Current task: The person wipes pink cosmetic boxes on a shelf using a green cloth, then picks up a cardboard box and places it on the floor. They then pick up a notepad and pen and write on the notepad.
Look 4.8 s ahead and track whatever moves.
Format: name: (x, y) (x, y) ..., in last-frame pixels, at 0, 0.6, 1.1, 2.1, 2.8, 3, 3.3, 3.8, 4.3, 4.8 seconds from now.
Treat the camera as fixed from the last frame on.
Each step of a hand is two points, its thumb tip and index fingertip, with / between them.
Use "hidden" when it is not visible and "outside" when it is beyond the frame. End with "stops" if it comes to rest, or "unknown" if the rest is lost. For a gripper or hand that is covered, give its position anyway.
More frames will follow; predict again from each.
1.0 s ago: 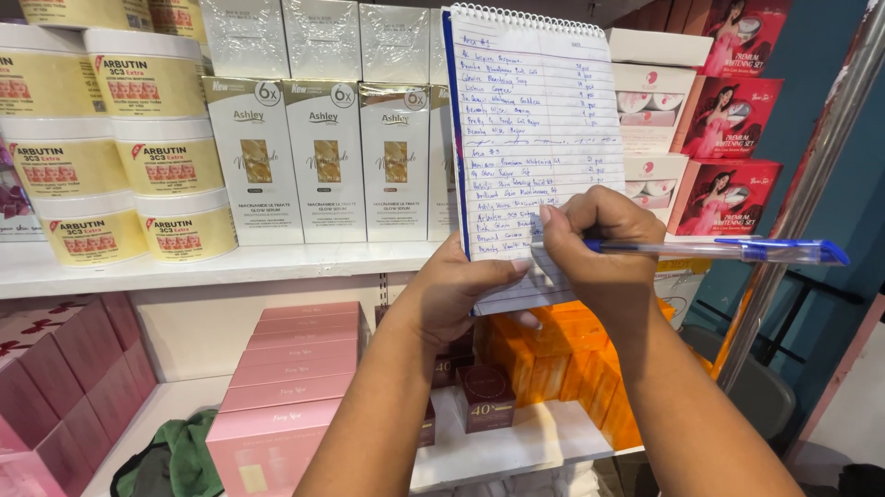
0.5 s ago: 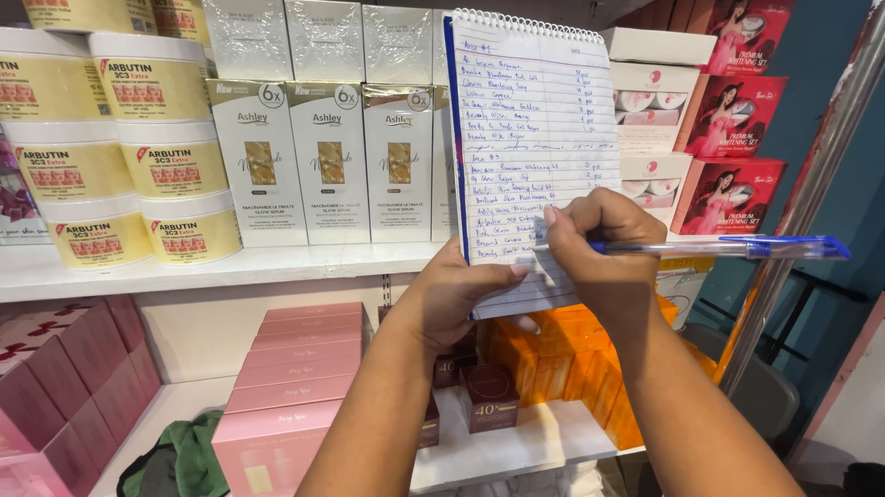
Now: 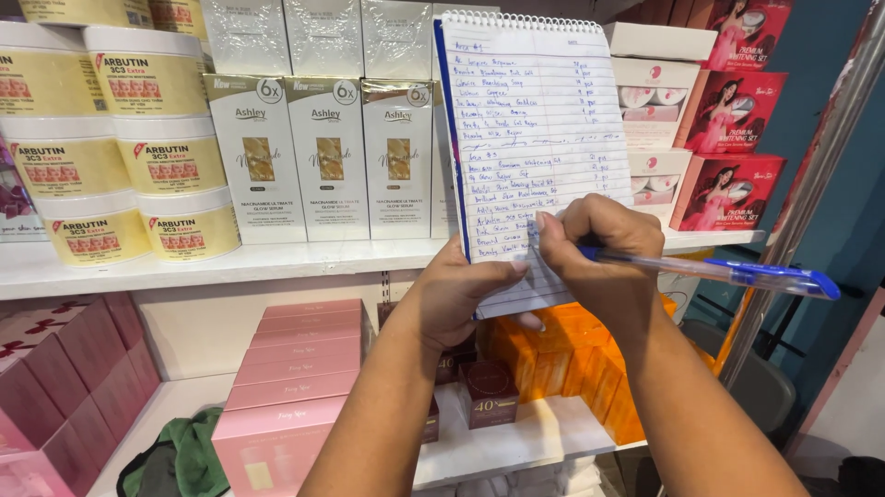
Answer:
spiral notepad with handwritten list: (535, 160) (526, 155) (526, 158) (530, 152) (530, 150) (531, 151) (528, 149) (535, 147) (540, 148) (550, 151)
blue ballpoint pen: (698, 268) (673, 252) (677, 245) (693, 238) (701, 237) (701, 241) (704, 238) (705, 243) (723, 242) (732, 245)
left hand: (521, 266)/(540, 227) (508, 266)/(519, 221) (508, 269)/(517, 223) (512, 268)/(527, 225) (513, 268)/(528, 223) (514, 268)/(526, 226) (512, 269)/(524, 226) (512, 268)/(526, 226) (518, 271)/(532, 229) (527, 272)/(540, 226)
right hand: (543, 220)/(567, 248) (527, 215)/(552, 240) (529, 217)/(560, 244) (541, 215)/(567, 241) (547, 214)/(576, 241) (548, 213)/(577, 243) (548, 216)/(576, 242) (555, 214)/(584, 243) (568, 215)/(595, 242) (575, 218)/(604, 246)

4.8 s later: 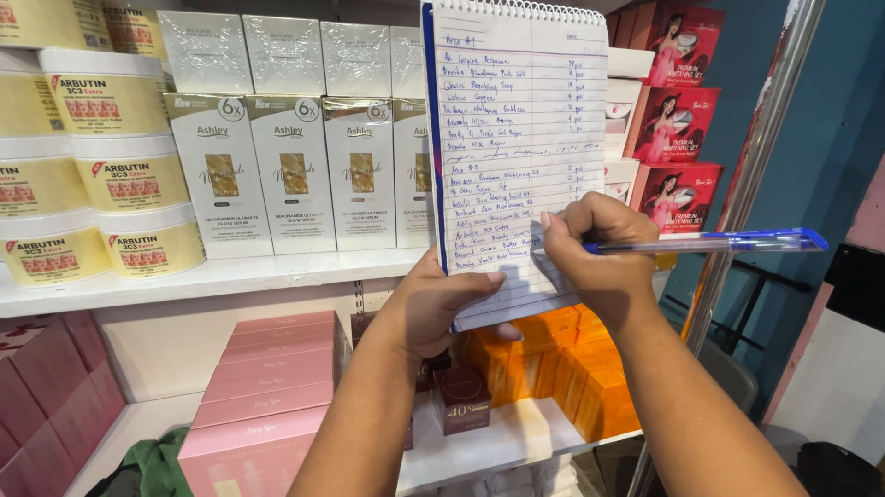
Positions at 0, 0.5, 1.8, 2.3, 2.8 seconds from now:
spiral notepad with handwritten list: (519, 160) (518, 160) (535, 163) (459, 142) (346, 143)
blue ballpoint pen: (690, 246) (694, 251) (695, 281) (592, 245) (457, 243)
left hand: (499, 277)/(512, 233) (498, 277)/(513, 238) (497, 293)/(497, 218) (475, 231)/(481, 205) (366, 216)/(376, 196)
right hand: (545, 224)/(573, 250) (549, 222)/(583, 249) (601, 246)/(593, 223) (522, 212)/(518, 199) (423, 203)/(451, 175)

